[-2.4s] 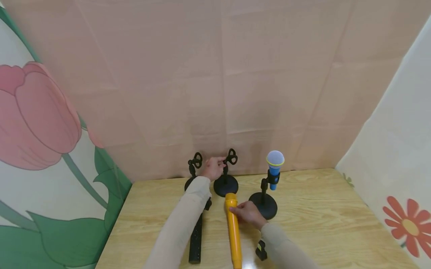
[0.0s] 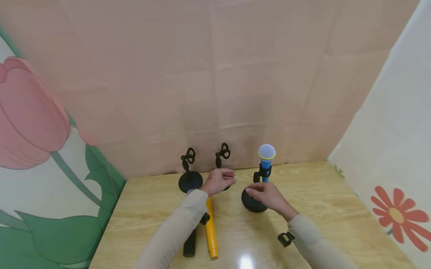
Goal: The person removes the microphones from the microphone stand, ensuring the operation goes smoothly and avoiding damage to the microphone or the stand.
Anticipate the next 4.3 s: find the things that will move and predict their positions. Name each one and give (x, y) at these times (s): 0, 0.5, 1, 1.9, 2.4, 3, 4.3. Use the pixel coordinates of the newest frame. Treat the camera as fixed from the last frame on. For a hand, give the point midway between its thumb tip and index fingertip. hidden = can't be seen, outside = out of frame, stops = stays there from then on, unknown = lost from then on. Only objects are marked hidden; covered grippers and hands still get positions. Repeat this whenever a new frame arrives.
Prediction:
blue toy microphone: (266, 162) (266, 162) (266, 162) (266, 169) (264, 170) (265, 165) (270, 151)
left hand: (244, 177) (261, 177) (268, 175) (266, 179) (264, 181) (264, 180) (264, 177)
right hand: (255, 188) (279, 176) (281, 166) (276, 170) (271, 171) (272, 165) (277, 150)

